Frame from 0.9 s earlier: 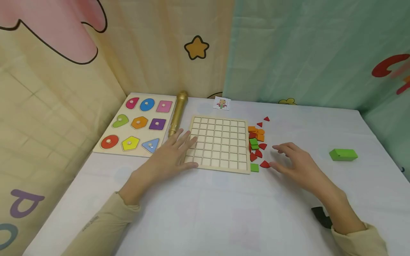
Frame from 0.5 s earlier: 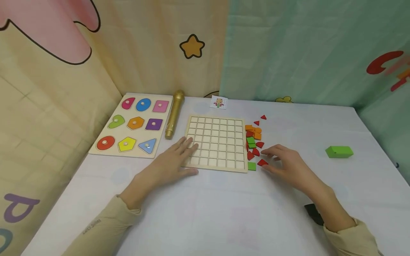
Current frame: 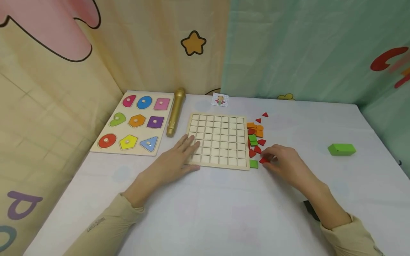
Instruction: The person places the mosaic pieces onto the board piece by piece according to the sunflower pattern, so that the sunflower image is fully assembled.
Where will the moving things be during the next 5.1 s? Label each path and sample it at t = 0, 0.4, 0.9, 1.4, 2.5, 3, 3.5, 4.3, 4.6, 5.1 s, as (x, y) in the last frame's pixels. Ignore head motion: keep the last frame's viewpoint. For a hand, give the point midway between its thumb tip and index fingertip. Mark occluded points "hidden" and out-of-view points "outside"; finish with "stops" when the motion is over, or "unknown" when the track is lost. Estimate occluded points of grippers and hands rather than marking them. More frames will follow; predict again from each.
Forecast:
red quarter-circle tile: (263, 161) (264, 160) (254, 153) (232, 145) (222, 151) stops
right hand: (261, 163) (263, 163) (250, 155) (230, 148) (218, 154) (220, 153) (247, 138) (260, 143) (261, 144) (263, 143)

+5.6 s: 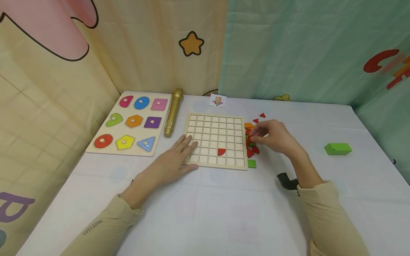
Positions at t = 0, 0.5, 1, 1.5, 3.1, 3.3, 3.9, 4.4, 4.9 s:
red quarter-circle tile: (251, 137) (237, 143) (231, 145) stops
red quarter-circle tile: hidden hidden hidden hidden (247, 135) (248, 136) (238, 138) (223, 142) (222, 146)
right hand: (250, 139) (236, 142) (231, 144) (233, 141) (245, 135) (246, 135) (236, 135) (222, 139) (220, 144)

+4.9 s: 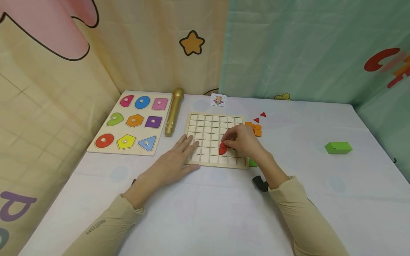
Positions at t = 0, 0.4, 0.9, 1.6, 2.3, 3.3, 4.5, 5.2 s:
red quarter-circle tile: (257, 149) (257, 149) (257, 149) (257, 149) (256, 149) (251, 141) (207, 143) (206, 143)
right hand: (221, 143) (222, 142) (236, 140) (257, 144) (254, 149) (249, 141) (204, 139) (215, 136)

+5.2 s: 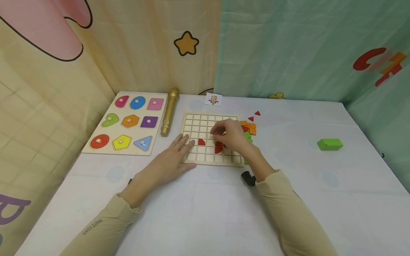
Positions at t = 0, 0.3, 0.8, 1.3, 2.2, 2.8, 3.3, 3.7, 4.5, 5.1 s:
red quarter-circle tile: (245, 129) (245, 129) (245, 129) (245, 128) (242, 129) (210, 142) (202, 146) stops
right hand: (211, 135) (229, 128) (243, 126) (243, 129) (243, 128) (211, 141) (202, 145) (201, 147) (230, 130) (245, 136)

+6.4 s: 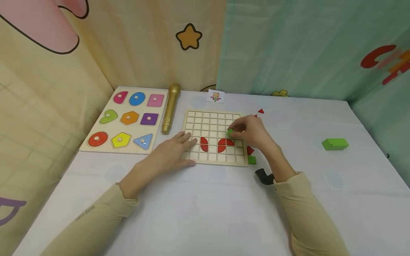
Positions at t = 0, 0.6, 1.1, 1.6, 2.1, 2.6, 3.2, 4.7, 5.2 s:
green square tile: (231, 132) (214, 138) stops
green square tile: (253, 139) (253, 139) (253, 139) (253, 139) (253, 138) (254, 138) (227, 143) (213, 148) (215, 148)
right hand: (229, 133) (211, 138) (212, 139) (241, 131) (253, 138) (254, 139) (227, 146) (213, 151) (240, 138)

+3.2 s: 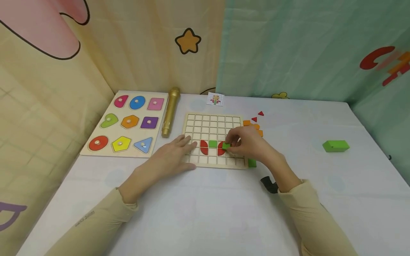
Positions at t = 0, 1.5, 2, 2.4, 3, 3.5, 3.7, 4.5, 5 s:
green square tile: (226, 146) (213, 151) stops
green square tile: (252, 164) (252, 164) (252, 164) (252, 164) (252, 164) (253, 162) (249, 158) (218, 158) (215, 159)
right hand: (226, 149) (212, 154) (239, 141) (256, 151) (254, 164) (254, 164) (250, 161) (218, 160) (214, 163)

